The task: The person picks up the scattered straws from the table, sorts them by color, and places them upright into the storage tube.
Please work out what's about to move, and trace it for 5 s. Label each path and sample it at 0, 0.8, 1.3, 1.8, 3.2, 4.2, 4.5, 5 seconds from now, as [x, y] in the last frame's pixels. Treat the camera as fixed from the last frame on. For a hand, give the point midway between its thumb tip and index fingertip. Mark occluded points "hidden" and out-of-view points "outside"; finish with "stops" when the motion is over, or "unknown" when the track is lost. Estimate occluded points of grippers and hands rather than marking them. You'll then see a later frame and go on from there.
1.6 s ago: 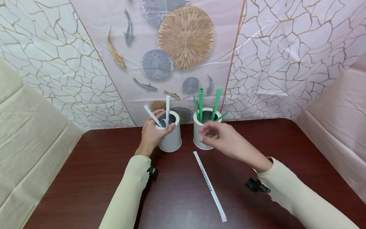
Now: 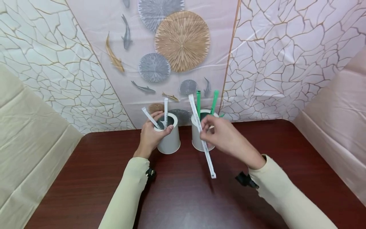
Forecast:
white paper-wrapped straw: [202, 137] [163, 103] [161, 122] [153, 121] stops
white paper-wrapped straw: [239, 155] [239, 155] [239, 155] [239, 155] [239, 159] [199, 85] [175, 91] [166, 109]
right hand: [205, 134] [168, 102] [167, 114] [194, 104] [236, 153] [203, 87] [180, 90] [172, 107]

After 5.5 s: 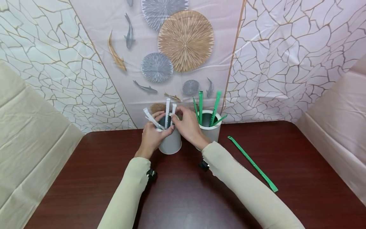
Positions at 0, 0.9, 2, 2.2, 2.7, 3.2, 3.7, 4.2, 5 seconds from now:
left hand: [175, 120] [174, 120] [169, 110] [189, 113] [207, 118] [215, 118] stops
right hand: [177, 113] [232, 104] [216, 121] [216, 122] [218, 122] [222, 123] [246, 141] [251, 160] [249, 160]

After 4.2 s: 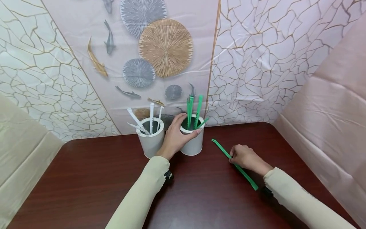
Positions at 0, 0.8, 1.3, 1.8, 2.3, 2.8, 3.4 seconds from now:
green paper-wrapped straw: [235, 163] [230, 165] [229, 158] [226, 108] [214, 87] [194, 121] [181, 117]
right hand: [234, 160] [231, 160] [229, 153] [227, 107] [213, 92] [193, 119] [212, 105]

